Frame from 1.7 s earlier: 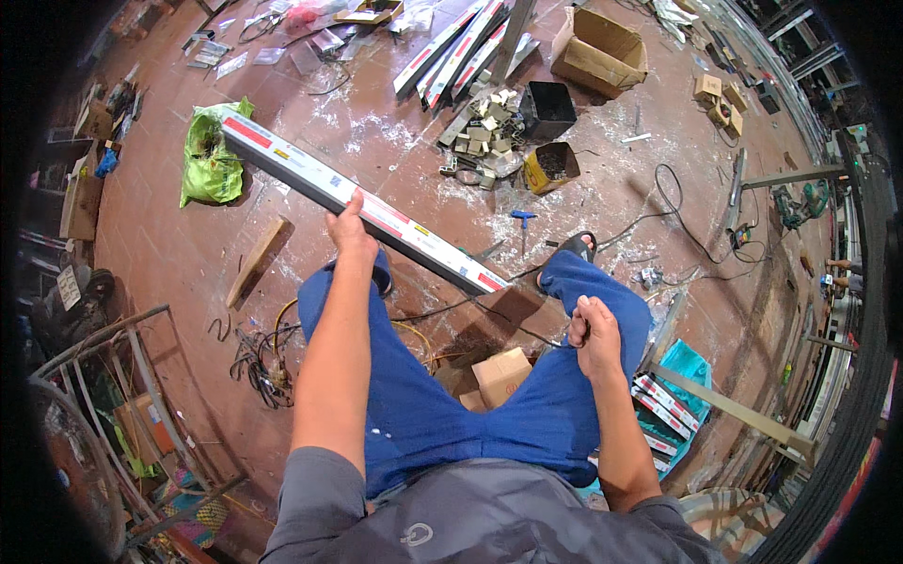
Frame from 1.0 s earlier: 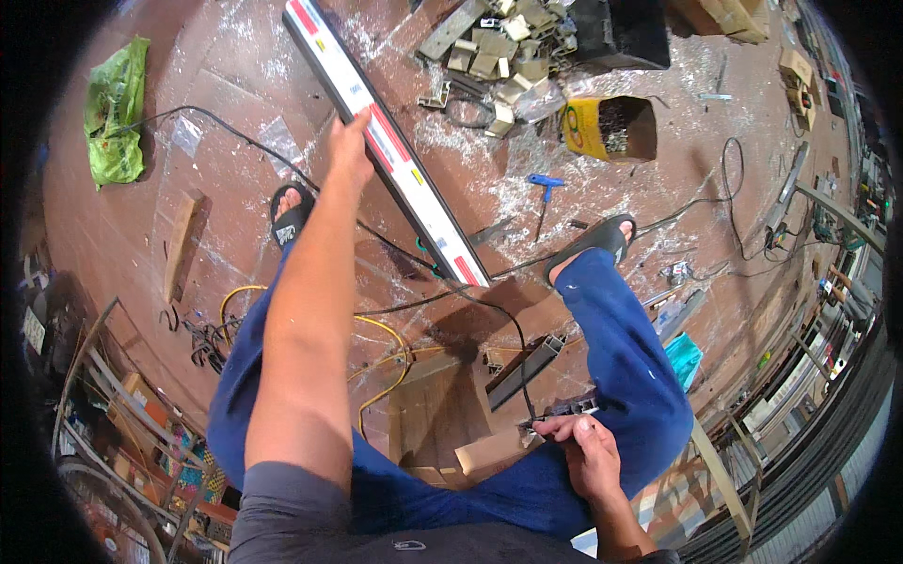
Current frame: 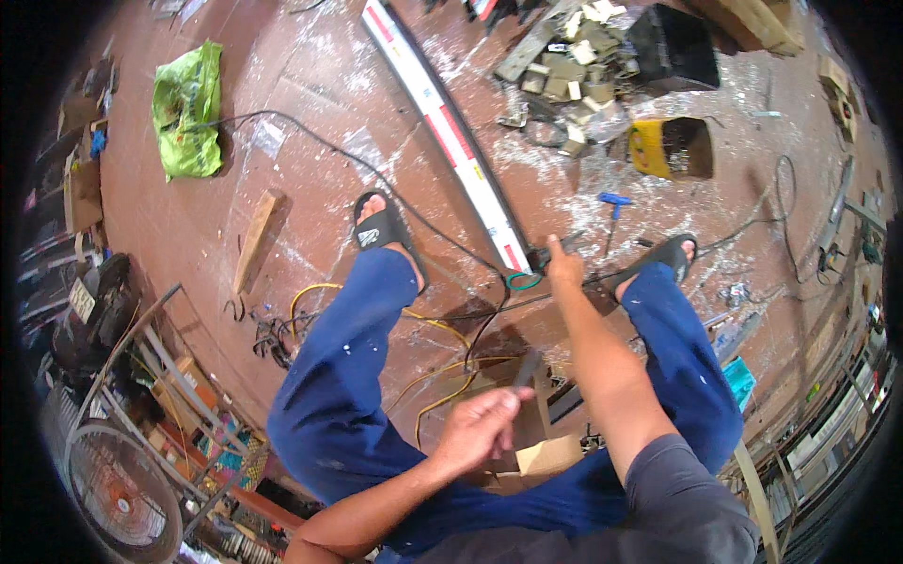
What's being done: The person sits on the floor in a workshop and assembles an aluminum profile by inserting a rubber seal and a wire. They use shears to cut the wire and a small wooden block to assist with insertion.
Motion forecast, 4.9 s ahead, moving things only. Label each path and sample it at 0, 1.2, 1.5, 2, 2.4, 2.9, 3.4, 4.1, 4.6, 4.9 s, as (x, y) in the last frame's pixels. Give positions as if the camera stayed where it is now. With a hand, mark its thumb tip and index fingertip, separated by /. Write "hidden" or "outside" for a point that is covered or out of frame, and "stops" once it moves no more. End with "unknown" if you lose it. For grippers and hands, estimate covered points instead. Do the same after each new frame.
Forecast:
green-handled shears: (536, 268) (562, 483) (551, 487) (575, 492) (558, 500) (556, 500) (560, 489) (566, 473) (569, 466) (575, 454)
black rubber seal strip: (423, 226) (349, 370) (339, 394) (363, 437) (355, 452) (369, 439) (368, 429) (369, 428) (368, 420) (371, 407)
left hand: (510, 398)/(525, 401) (547, 464)/(548, 454) (542, 473)/(539, 460) (501, 493)/(508, 478) (482, 505)/(487, 494) (491, 497)/(497, 484) (497, 492)/(501, 483) (500, 493)/(504, 483) (501, 492)/(502, 479) (504, 484)/(504, 474)
right hand: (550, 240)/(565, 259) (583, 479)/(552, 474) (560, 507)/(542, 484) (558, 525)/(554, 485) (539, 542)/(540, 498) (536, 551)/(538, 498) (531, 548)/(545, 497) (532, 543)/(552, 492) (534, 545)/(552, 495) (541, 528)/(557, 490)

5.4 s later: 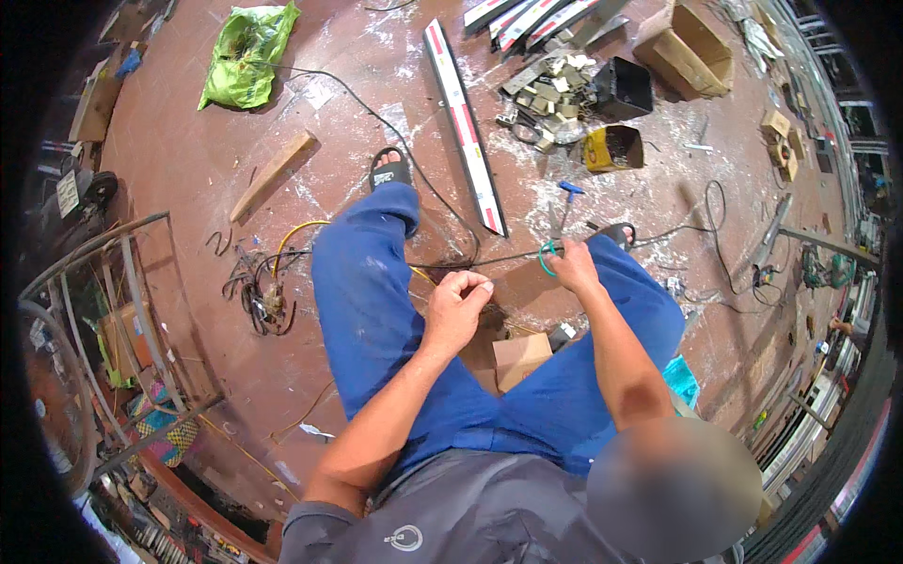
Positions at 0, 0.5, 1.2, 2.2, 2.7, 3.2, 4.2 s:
aluminum profile with white and red label film: (464, 125) (459, 120) (448, 140) (347, 208) (357, 205) (374, 202) (404, 193)
green-handled shears: (553, 250) (549, 222) stops
black rubber seal strip: (423, 176) (432, 151) (404, 116) (498, 388) stops
left hand: (485, 285)/(484, 289) (488, 189)/(462, 187) (459, 166)/(457, 176) (389, 267)/(365, 253) (400, 255)/(370, 249) (410, 250)/(374, 246) (436, 245)/(397, 242)
right hand: (547, 254)/(565, 241) (539, 219)/(528, 229) (537, 221)/(538, 219) (504, 361)/(499, 344) (513, 358)/(509, 345) (516, 350)/(512, 343) (525, 350)/(523, 350)

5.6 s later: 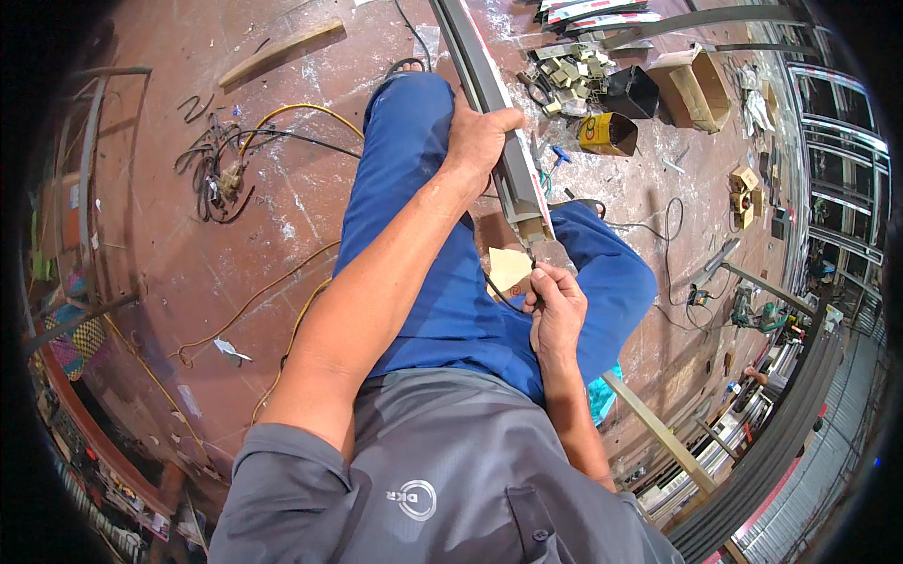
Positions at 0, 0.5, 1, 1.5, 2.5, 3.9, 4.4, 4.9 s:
aluminum profile with white and red label film: (488, 96) (491, 90) (496, 94) (493, 93) (498, 95) (503, 95) (476, 78) (449, 67)
black rubber seal strip: (504, 299) (505, 295) (505, 297) (505, 298) (532, 257) (542, 259) (518, 269) (504, 140)
left hand: (522, 115)/(499, 89) (524, 115)/(502, 88) (526, 117)/(505, 91) (528, 118)/(506, 95) (529, 122)/(511, 100) (525, 117)/(521, 102) (430, 33)/(489, 38) (446, 32)/(460, 35)

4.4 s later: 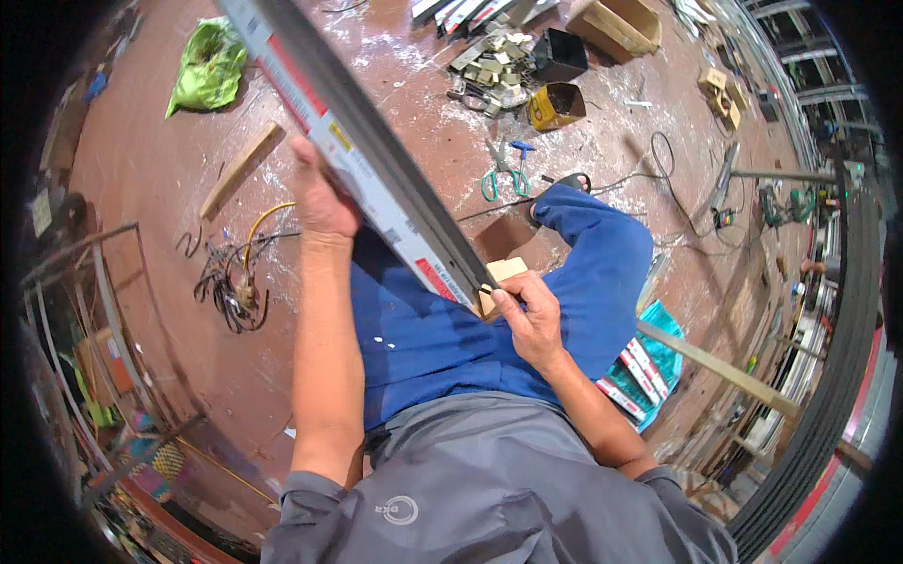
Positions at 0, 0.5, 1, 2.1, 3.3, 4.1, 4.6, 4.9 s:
aluminum profile with white and red label film: (356, 152) (332, 155) (356, 125) hidden (799, 203) (707, 245) (741, 280) (718, 264)
black rubber seal strip: (487, 289) (424, 181) (492, 283) (501, 241) (395, 143) (428, 167) (446, 193) (435, 189)
left hand: (291, 147)/(356, 108) (306, 135)/(332, 119) (335, 94)/(344, 84) unknown
right hand: (498, 294)/(499, 290) (496, 284)/(500, 277) (500, 264)/(517, 266) (695, 181)/(705, 216) (817, 235)/(825, 220) (780, 306)/(762, 234) (796, 294)/(791, 253) (785, 324)/(769, 254)

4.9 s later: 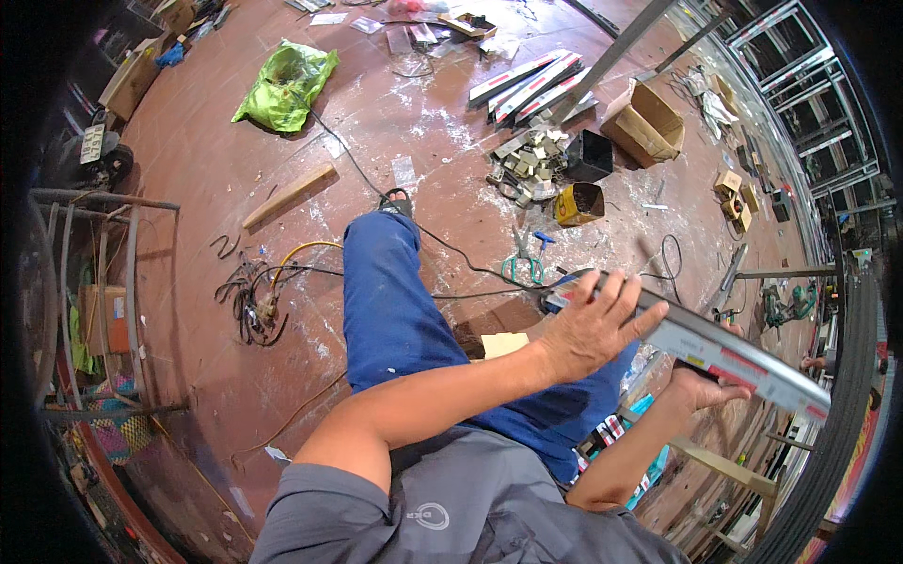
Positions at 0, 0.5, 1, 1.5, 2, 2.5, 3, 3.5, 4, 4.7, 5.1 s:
aluminum profile with white and red label film: (691, 343) (704, 398) (677, 362) (708, 389) (700, 363) (682, 375) (641, 329) (535, 305) (564, 341) (504, 332) (489, 320)
black rubber seal strip: (466, 259) (463, 243) (471, 246) (496, 250) (479, 265) (436, 293) (373, 333) (391, 243) (360, 251) (354, 260) (378, 256)
left hand: (630, 330)/(665, 304) (620, 383)/(673, 328) (616, 338)/(632, 304) (422, 225)/(425, 221) (360, 220)/(358, 208) (608, 364)/(611, 316) (525, 351)/(527, 307) (373, 326)/(376, 300) (531, 304)/(514, 279) (472, 255)/(452, 241) (421, 246)/(414, 258)
right hand: (754, 396)/(745, 339) (782, 393)/(761, 379) (748, 423)/(749, 362) (753, 454)/(761, 397) (752, 421)/(759, 371) (752, 367)/(763, 348) (706, 341)/(701, 319) (610, 313)/(585, 295) (690, 424)/(671, 386) (570, 464)/(589, 401) (549, 452)/(573, 384)

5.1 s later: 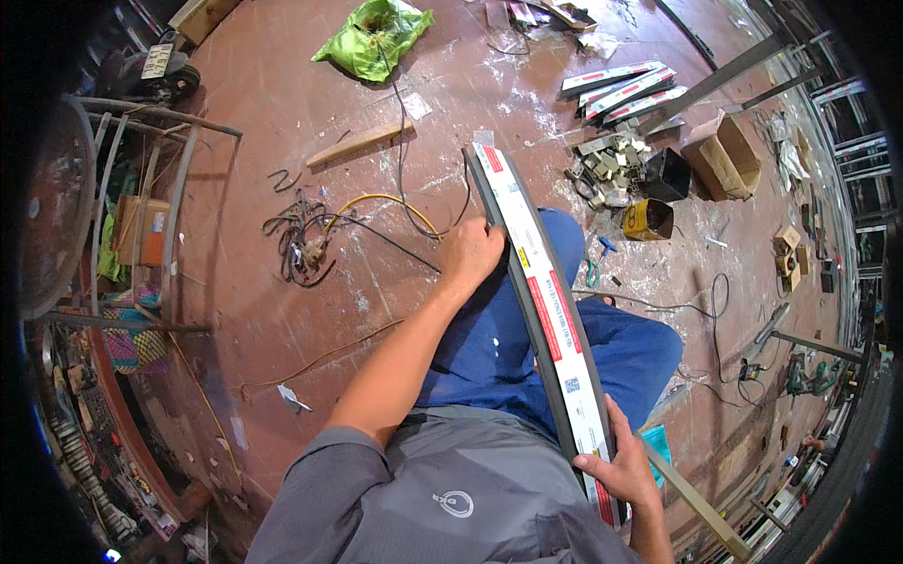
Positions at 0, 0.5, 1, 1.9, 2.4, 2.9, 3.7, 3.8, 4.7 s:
aluminum profile with white and red label film: (550, 317) (554, 307) (552, 293) (561, 306) (561, 312) (566, 322) (585, 340) (585, 335) (564, 330)
black rubber seal strip: (451, 226) (469, 219) (455, 209) (453, 208) (441, 194) (431, 200) (445, 148) (455, 169) (433, 165)
left hand: (498, 226)/(487, 237) (520, 264)/(504, 269) (522, 261)/(506, 270) (549, 318)/(531, 325) (571, 400)/(559, 400) (569, 368)/(536, 378) (448, 146)/(444, 156) (454, 156)/(457, 167) (464, 175)/(462, 187)
right hand: (573, 462)/(612, 401) (586, 461)/(611, 412) (598, 443)/(618, 407) (611, 447)/(626, 410) (615, 442)/(629, 405) (637, 467)/(643, 430) (670, 478)/(662, 481) (670, 478)/(662, 481) (643, 478)/(634, 479)

